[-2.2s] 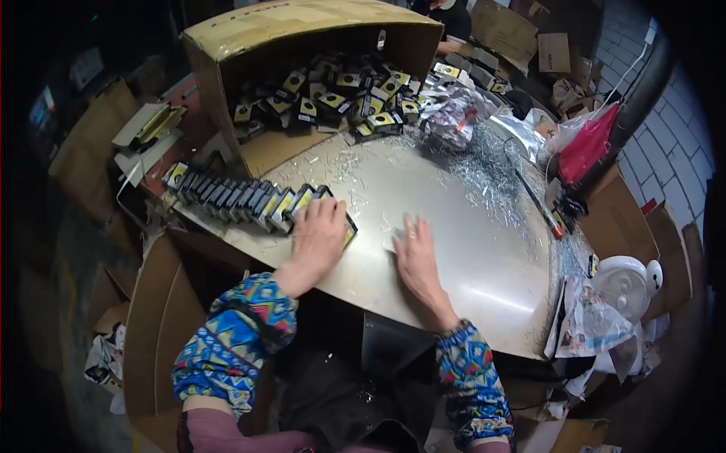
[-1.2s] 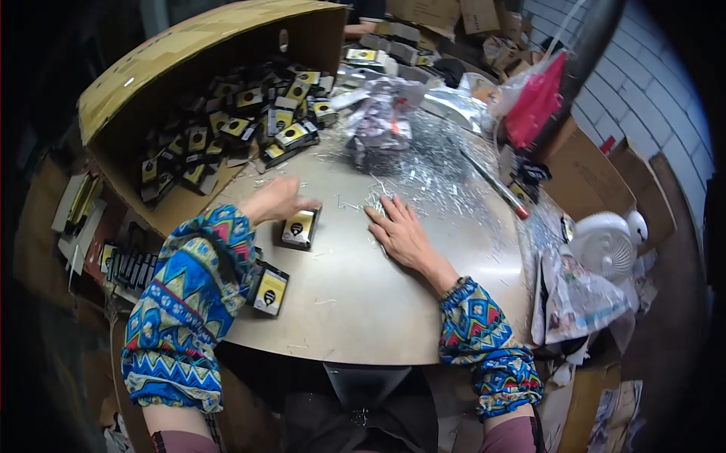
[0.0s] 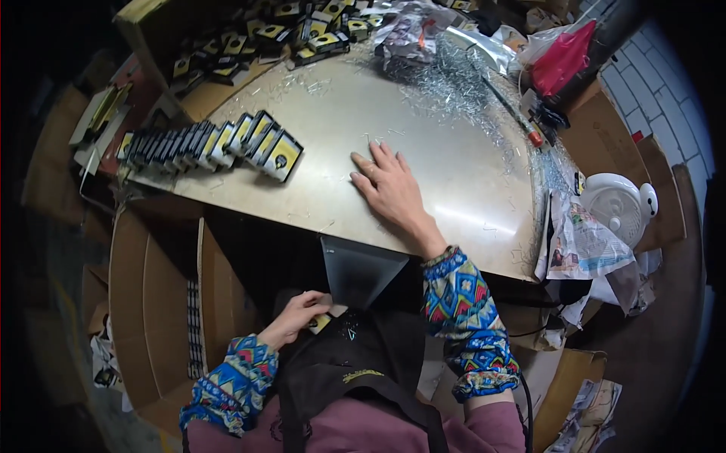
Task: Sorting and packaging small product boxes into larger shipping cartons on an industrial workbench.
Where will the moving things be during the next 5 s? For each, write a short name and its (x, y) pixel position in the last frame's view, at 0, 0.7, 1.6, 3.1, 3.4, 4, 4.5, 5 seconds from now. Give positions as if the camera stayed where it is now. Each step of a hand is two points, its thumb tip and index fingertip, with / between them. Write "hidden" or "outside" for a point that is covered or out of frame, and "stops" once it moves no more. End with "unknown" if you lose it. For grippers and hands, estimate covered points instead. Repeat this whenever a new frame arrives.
small black and yellow box: (321, 320) (340, 322) (332, 299) (293, 161) stops
small black and yellow box: hidden hidden hidden (327, 40) (331, 44) (325, 45) (273, 207) (330, 319)
bunch of metal paper clips: (372, 162) (348, 308) hidden hidden hidden hidden hidden hidden
bunch of metal paper clips: hidden hidden hidden hidden (460, 138) (433, 149) (366, 156) (348, 218)
left hand: (325, 307)/(325, 299) (354, 328)/(341, 306) (342, 309)/(325, 279) (301, 103)/(297, 90) (318, 60)/(315, 45) (313, 67)/(304, 52) (268, 184)/(276, 179) (329, 309)/(332, 300)
right hand: (357, 178)/(360, 155) (380, 290)/(363, 270) (339, 311)/(339, 290) (400, 125)/(408, 108) (447, 151)/(454, 137) (414, 162)/(432, 145) (359, 170)/(360, 145) (350, 208)/(355, 183)

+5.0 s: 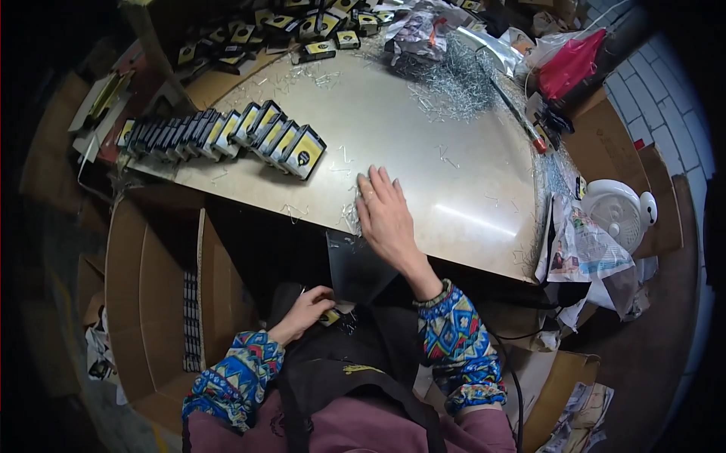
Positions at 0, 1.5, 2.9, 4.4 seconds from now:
small black and yellow box: (332, 314) (346, 292) (358, 272) (362, 267)
bunch of metal paper clips: (355, 212) (354, 288) (362, 263) hidden
left hand: (331, 303)/(333, 294) (362, 308)/(341, 259) (370, 287)/(357, 246) (368, 281)/(362, 241)
right hand: (358, 201)/(364, 176) (368, 286)/(367, 274) (368, 271)/(377, 241) (367, 276)/(371, 254)

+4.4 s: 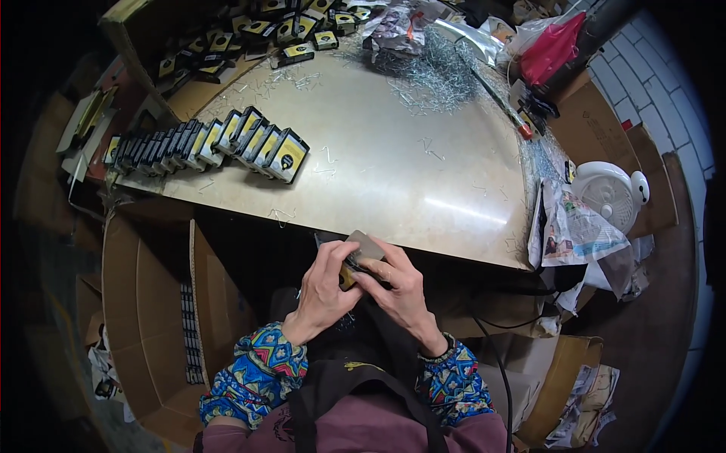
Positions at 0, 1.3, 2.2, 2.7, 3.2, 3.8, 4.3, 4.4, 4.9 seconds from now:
small black and yellow box: (354, 266) (352, 265) (385, 204) (331, 143) (309, 148) stops
small black and yellow box: (297, 52) (297, 52) (297, 52) (297, 52) (297, 52) (256, 29) (367, 182) (371, 191) (350, 218)
bunch of metal paper clips: hidden hidden hidden hidden hidden (268, 86) (379, 133) (395, 152) (402, 180)
left hand: (361, 279)/(352, 240) (360, 266)/(344, 247) (368, 250)/(354, 215) (325, 169)/(315, 145) (282, 78)/(278, 66) (269, 37)/(254, 17) (369, 212)/(352, 177) (371, 217)/(359, 188) (337, 199)/(339, 174)
right hand: (360, 274)/(362, 252) (360, 275)/(358, 260) (405, 214)/(399, 191) (395, 178)/(408, 151) (338, 78)/(343, 66) (262, 96)/(263, 79) (370, 157)/(367, 135) (388, 172)/(386, 149) (415, 167)/(423, 148)

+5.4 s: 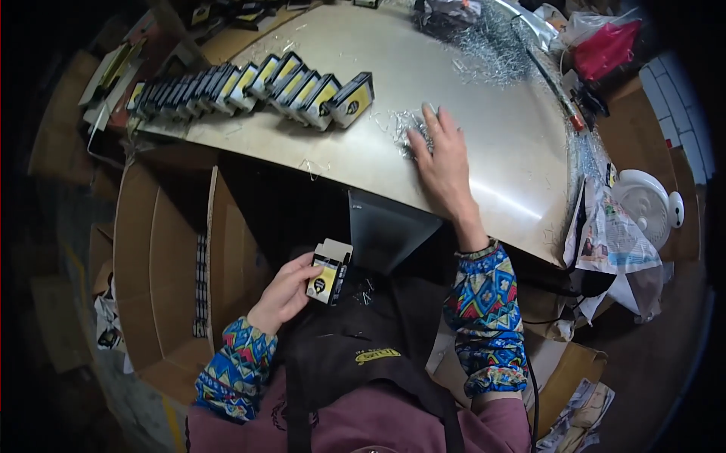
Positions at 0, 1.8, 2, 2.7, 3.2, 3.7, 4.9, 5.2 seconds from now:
small black and yellow box: (327, 276) (345, 268) (355, 258) (398, 225) (382, 222) (381, 218) (383, 220) (388, 213)
bunch of metal paper clips: (405, 131) (343, 270) (361, 262) (404, 223) (389, 215) (384, 211) (387, 215) hidden
left hand: (319, 267)/(330, 253) (366, 276)/(348, 235) (370, 257)/(356, 224) (395, 259)/(387, 201) (398, 245)/(377, 195) (393, 242)/(372, 192) (393, 244)/(378, 193) (393, 240)/(375, 185)
right hand: (408, 136)/(422, 111) (394, 264)/(390, 244) (391, 260)/(389, 239) (421, 222)/(422, 209) (410, 232)/(406, 211) (412, 221)/(409, 200) (419, 208)/(419, 198) (424, 211)/(423, 197)

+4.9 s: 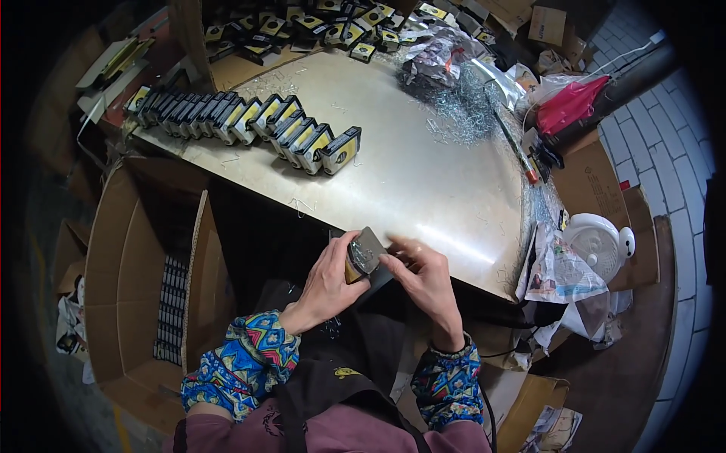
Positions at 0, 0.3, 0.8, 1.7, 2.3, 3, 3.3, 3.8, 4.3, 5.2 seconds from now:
small black and yellow box: (362, 257) (365, 252) (358, 253) (354, 263) (393, 229) (363, 180) (324, 146) (328, 139) (333, 145) (319, 147)
left hand: (365, 280)/(355, 234) (365, 276)/(354, 227) (370, 279)/(352, 235) (362, 272)/(351, 243) (368, 265)/(357, 219) (356, 203)/(349, 176) (340, 169)/(334, 133) (343, 162)/(327, 115) (225, 102)/(179, 107) (211, 112)/(183, 96)
right hand: (392, 249)/(392, 241) (394, 251)/(393, 240) (391, 265)/(399, 240) (365, 267)/(367, 254) (406, 245)/(407, 228) (384, 184)/(404, 149) (347, 110)/(332, 112) (286, 89)/(278, 99) (261, 61)/(265, 73) (325, 137)/(327, 159)

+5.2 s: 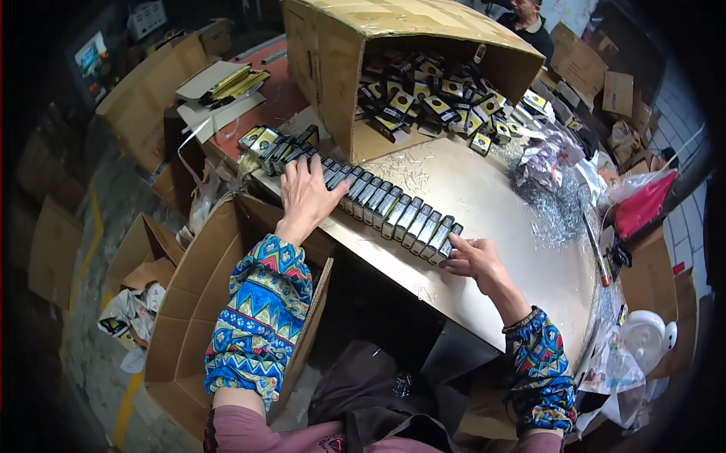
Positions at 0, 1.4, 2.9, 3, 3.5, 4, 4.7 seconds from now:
small black and yellow box: (447, 243) (343, 194) hidden hidden hidden hidden hidden
row of black and yellow boxes: (380, 204) (272, 226) (305, 296) (298, 293) hidden hidden hidden
left hand: (345, 182)/(315, 155) (218, 246)/(205, 257) (326, 322)/(335, 304) (323, 320)/(331, 304) (313, 321)/(316, 303) (395, 394)/(397, 382) (402, 367)/(395, 365)
right hand: (452, 235)/(447, 252) (329, 223)/(342, 192) (222, 332)/(210, 309) (255, 369)/(241, 348) (446, 379)/(453, 373) (464, 385)/(464, 381) (468, 390)/(470, 388)

